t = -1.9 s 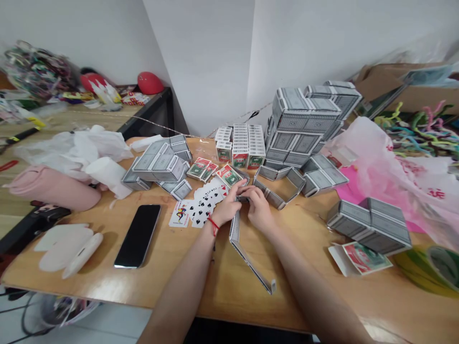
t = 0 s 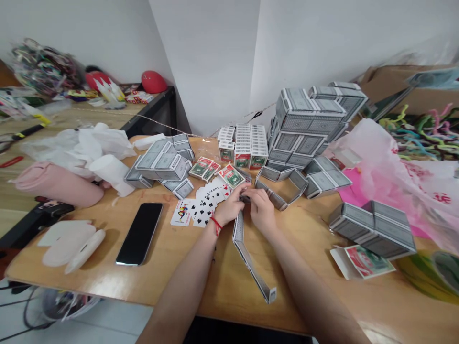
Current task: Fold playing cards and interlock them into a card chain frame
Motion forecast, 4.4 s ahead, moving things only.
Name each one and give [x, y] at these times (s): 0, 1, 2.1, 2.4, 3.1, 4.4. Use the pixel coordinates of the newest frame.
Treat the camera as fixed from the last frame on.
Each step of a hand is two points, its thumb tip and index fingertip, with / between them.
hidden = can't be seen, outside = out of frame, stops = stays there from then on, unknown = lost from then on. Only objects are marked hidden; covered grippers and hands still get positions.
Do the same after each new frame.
chain of folded grey playing cards: [243, 253] [242, 255] [242, 257] [245, 254] [236, 234] [231, 222]
left hand: [242, 207]/[252, 184] [241, 208]/[250, 182] [242, 209]/[253, 184] [244, 207]/[252, 183] [244, 192]/[252, 182] [204, 179]/[209, 179]
right hand: [252, 199]/[242, 195] [252, 198]/[245, 194] [247, 198]/[245, 199] [248, 198]/[244, 197] [254, 196]/[249, 188] [257, 198]/[231, 212]

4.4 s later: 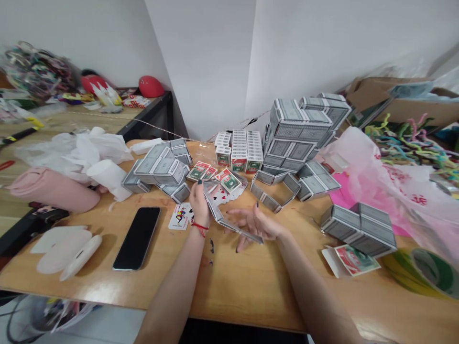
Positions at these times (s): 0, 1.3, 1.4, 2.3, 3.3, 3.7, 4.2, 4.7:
chain of folded grey playing cards: [228, 225] [232, 234] [234, 235] [237, 250] [240, 250] [241, 251] [240, 252] [241, 268]
pair of black-suit playing cards: [201, 217] [201, 217] [201, 217] hidden [211, 201] [211, 195] [218, 196] [235, 196]
left hand: [202, 184]/[207, 184] [212, 189]/[212, 190] [217, 194]/[214, 189] [221, 192]/[217, 196] [212, 208]/[207, 197] [209, 193]/[210, 186] [214, 190]/[212, 186] [228, 192]/[228, 188]
right hand: [253, 202]/[228, 216] [251, 208]/[245, 204] [251, 208]/[244, 205] [253, 195]/[244, 202] [252, 194]/[244, 201] [251, 194]/[244, 202] [247, 197]/[246, 201] [239, 209]/[239, 201]

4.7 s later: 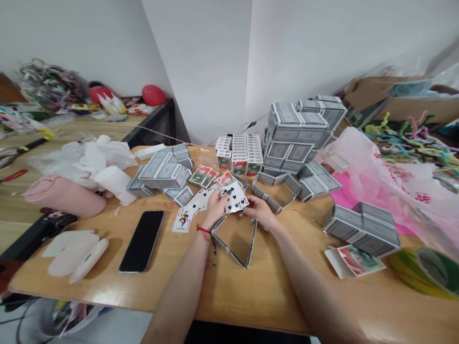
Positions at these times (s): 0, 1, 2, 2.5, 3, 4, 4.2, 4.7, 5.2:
left hand: [230, 194]/[229, 191] [231, 195]/[229, 183] [231, 199]/[229, 199] [233, 199]/[232, 202] [233, 199]/[232, 203] [233, 200]/[232, 204] [234, 200]/[231, 205] [233, 201]/[230, 206] [231, 201]/[234, 202]
right hand: [241, 211]/[241, 203] [246, 200]/[246, 198] stops

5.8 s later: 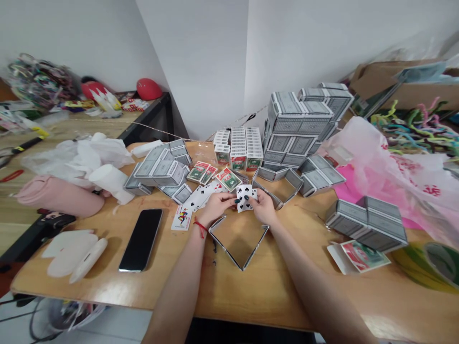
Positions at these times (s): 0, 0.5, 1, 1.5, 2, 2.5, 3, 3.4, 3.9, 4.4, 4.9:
left hand: [239, 202]/[241, 201] [241, 199]/[238, 202] [237, 195]/[233, 201] [236, 194]/[233, 201] [237, 196]/[234, 202] [236, 194]/[235, 204] [236, 195]/[237, 201] [235, 193]/[234, 201] [233, 192]/[233, 203] [236, 195]/[238, 189] [233, 195]/[231, 198]
right hand: [247, 197]/[247, 195] [247, 197]/[247, 195] [244, 198]/[245, 198] [245, 196]/[245, 198] [245, 197]/[244, 196] [243, 198]/[244, 199] [244, 199]/[246, 201] [241, 201]/[245, 203] [241, 199]/[244, 204] [247, 192]/[246, 196] [246, 197]/[245, 195]

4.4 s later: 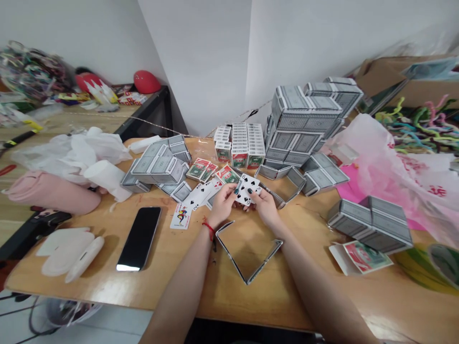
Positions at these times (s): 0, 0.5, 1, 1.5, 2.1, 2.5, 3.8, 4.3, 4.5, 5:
pair of black-suit playing cards: [247, 190] [246, 193] [243, 206] [243, 211] [241, 210] [242, 207] [244, 205] [247, 205] stops
left hand: [237, 194]/[238, 188] [233, 193]/[231, 196] [235, 197]/[234, 200] [237, 198]/[238, 200] [234, 196]/[233, 199] [234, 193]/[233, 197] [241, 198]/[244, 197] [239, 197]/[243, 197] [237, 197]/[243, 197] [239, 194]/[241, 194]
right hand: [248, 190]/[246, 195] [247, 195]/[246, 194] [244, 198]/[244, 197] [245, 201]/[246, 202] [249, 204]/[240, 200] [248, 200]/[244, 196] [250, 195]/[250, 200] [254, 194]/[252, 197] stops

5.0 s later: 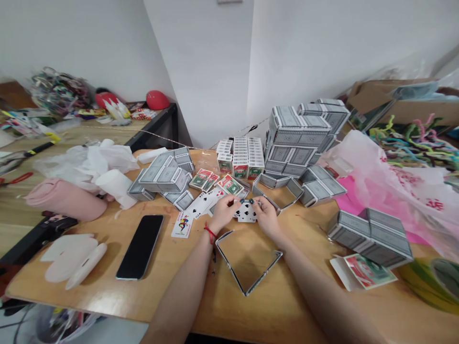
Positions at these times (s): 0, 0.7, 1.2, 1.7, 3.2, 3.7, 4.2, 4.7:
pair of black-suit playing cards: [247, 211] [242, 215] [238, 213] [241, 215] [245, 222] [242, 222] [242, 218] [243, 205]
left hand: [240, 203]/[241, 204] [239, 201]/[235, 207] [235, 199]/[230, 206] [239, 200]/[235, 207] [246, 204]/[242, 212] [245, 203]/[241, 212] [240, 200]/[238, 208] [241, 205]/[239, 207]
right hand: [252, 202]/[251, 204] [250, 211]/[250, 216] [250, 209]/[249, 212] [251, 213]/[251, 217] [249, 209]/[252, 212] [249, 209]/[251, 212] [247, 207]/[249, 212] [251, 202]/[250, 205]

